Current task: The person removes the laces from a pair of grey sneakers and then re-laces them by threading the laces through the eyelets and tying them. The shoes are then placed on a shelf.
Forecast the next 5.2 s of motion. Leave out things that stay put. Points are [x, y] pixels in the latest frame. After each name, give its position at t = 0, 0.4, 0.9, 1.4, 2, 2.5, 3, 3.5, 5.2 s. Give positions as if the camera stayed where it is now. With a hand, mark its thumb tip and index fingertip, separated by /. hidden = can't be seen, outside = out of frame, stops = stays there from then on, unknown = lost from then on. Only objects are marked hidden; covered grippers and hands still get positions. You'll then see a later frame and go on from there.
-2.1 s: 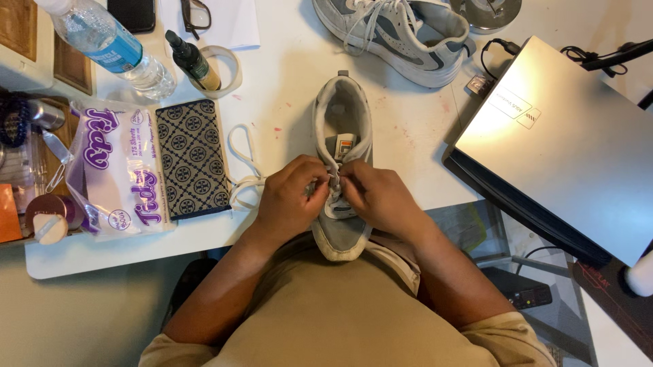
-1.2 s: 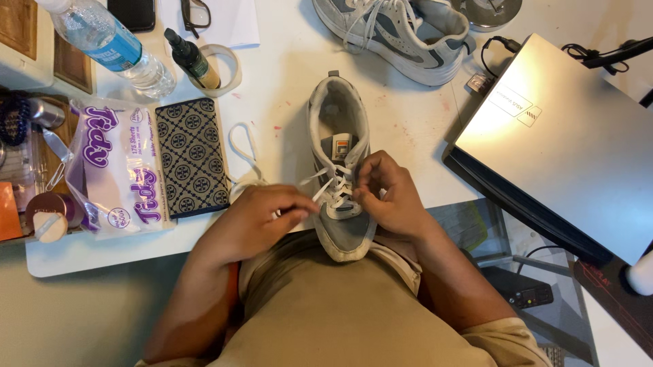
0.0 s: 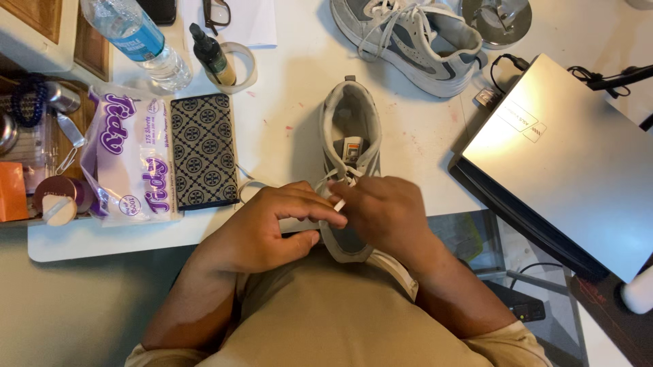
white shoelace: [339, 194] [342, 194] [343, 200] [303, 203] [354, 186] [363, 179] [362, 178] [361, 186] [407, 183]
left hand: [312, 241]/[339, 225] [300, 244]/[334, 228] [287, 255]/[317, 248] [230, 238]/[229, 225] [335, 193]/[344, 185] [357, 170]/[353, 171] [360, 168]/[366, 163] [365, 165]/[366, 170] [375, 155]/[351, 181]
right hand: [345, 202]/[336, 179] [359, 206]/[357, 163] [371, 168]/[367, 152] [354, 180]/[355, 181] [384, 166]/[363, 136] [391, 158]/[387, 146] [386, 157]/[381, 144] [382, 171]/[385, 172] outside

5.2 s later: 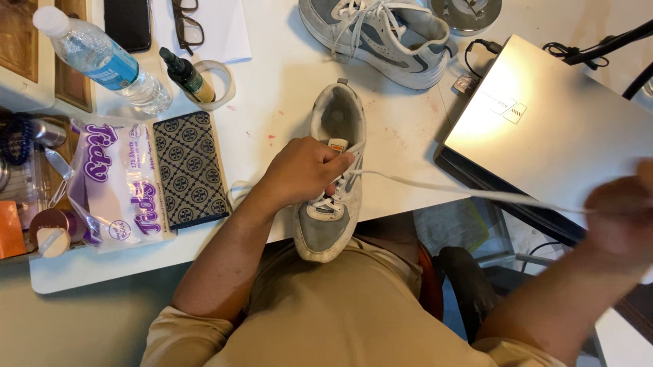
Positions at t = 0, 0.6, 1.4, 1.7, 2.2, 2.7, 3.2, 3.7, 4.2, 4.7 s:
white shoelace: [393, 179] [335, 187] stops
left hand: [351, 156]/[332, 184] [343, 154]/[342, 171] [323, 176]/[336, 150] [338, 174]/[346, 150] [327, 159]/[340, 140] [308, 186]/[347, 161] [312, 191]/[332, 161] [322, 185]/[336, 157] [322, 183]/[351, 156] [327, 191]/[354, 157]
right hand: [652, 179]/[643, 198] [349, 184]/[359, 185] [369, 179]/[370, 182] stops

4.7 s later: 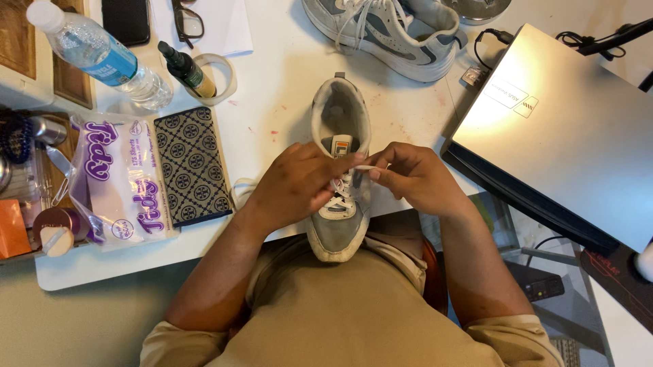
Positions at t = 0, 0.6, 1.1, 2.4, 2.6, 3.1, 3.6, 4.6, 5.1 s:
white shoelace: [344, 181] [342, 181] [345, 178] [367, 171] [371, 170] [374, 169] [373, 166] [366, 174] [428, 198]
left hand: [332, 187]/[360, 153] [334, 191]/[337, 158] [327, 187]/[316, 147] [348, 166]/[383, 104] [353, 160]/[377, 90] [348, 160]/[371, 122] [357, 154]/[371, 121] [339, 164]/[345, 147] [368, 162]/[363, 158]
right hand: [372, 173]/[376, 176] [370, 172]/[374, 177] [374, 172]/[378, 176] [428, 185]/[431, 188] [447, 182]/[449, 187] [469, 170]/[467, 174] [460, 173]/[457, 173] [446, 195]/[451, 193] [631, 227]/[634, 233]

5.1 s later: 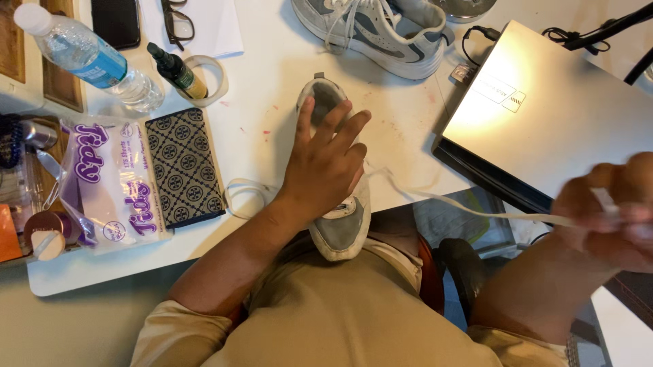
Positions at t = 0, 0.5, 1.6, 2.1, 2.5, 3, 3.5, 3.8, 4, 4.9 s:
white shoelace: [418, 194] [407, 181] [458, 50] [444, 29] [446, 13] hidden [543, 80] [472, 121] [434, 143] [325, 170]
left hand: [359, 161]/[354, 156] [345, 145]/[345, 131] [451, 57]/[463, 50] [418, 45]/outside [411, 2]/outside unknown

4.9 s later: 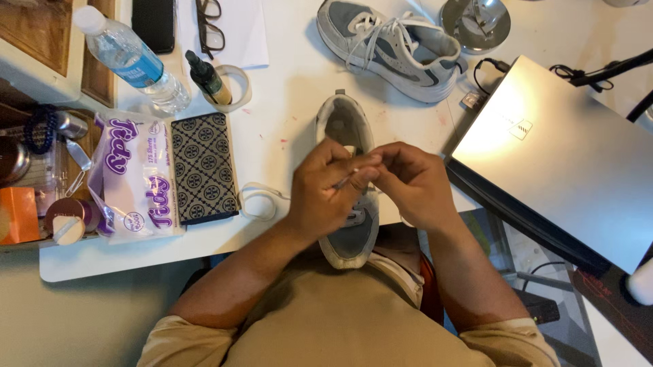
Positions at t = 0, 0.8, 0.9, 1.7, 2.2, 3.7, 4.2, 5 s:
white shoelace: [349, 189] [339, 194] [339, 194] [340, 196] [332, 186] [332, 188] [300, 196] [313, 182]
left hand: [376, 175]/[376, 158] [317, 176]/[326, 165] [317, 176]/[325, 167] [325, 174]/[325, 158] [318, 180]/[322, 166] [324, 186]/[322, 186] [237, 173]/[232, 171] [264, 183]/[262, 183]
right hand: [373, 171]/[368, 161] [339, 173]/[339, 168] [337, 171]/[338, 166] [334, 180]/[330, 167] [334, 180]/[335, 171] [340, 179]/[339, 169] [338, 184]/[339, 173] [351, 196]/[345, 154]

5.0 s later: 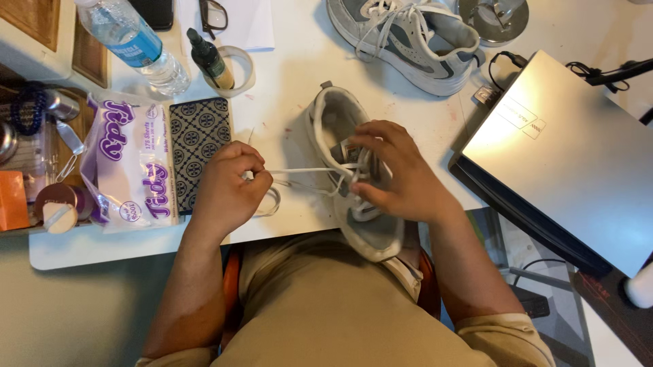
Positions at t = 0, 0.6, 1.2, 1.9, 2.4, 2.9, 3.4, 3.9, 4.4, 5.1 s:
white shoelace: [316, 173] [350, 186] [352, 185] [340, 193] [344, 189] [344, 191] [344, 190] [345, 188] stops
left hand: [265, 173]/[263, 173] [346, 175]/[339, 163] [350, 170]/[346, 165] [326, 163]/[325, 162] [330, 170]/[325, 161] [329, 171]/[327, 164] [329, 162]/[330, 177] [333, 165]/[330, 166] [332, 164]/[333, 161] [318, 162]/[327, 151]
right hand: [357, 190]/[352, 146] [373, 163]/[360, 142] [368, 155]/[361, 132] [353, 177]/[351, 168] [358, 170]/[350, 164] [355, 167]/[354, 159] [348, 168]/[350, 163] [352, 164]/[358, 158] [347, 159]/[355, 156] [355, 164]/[351, 155]

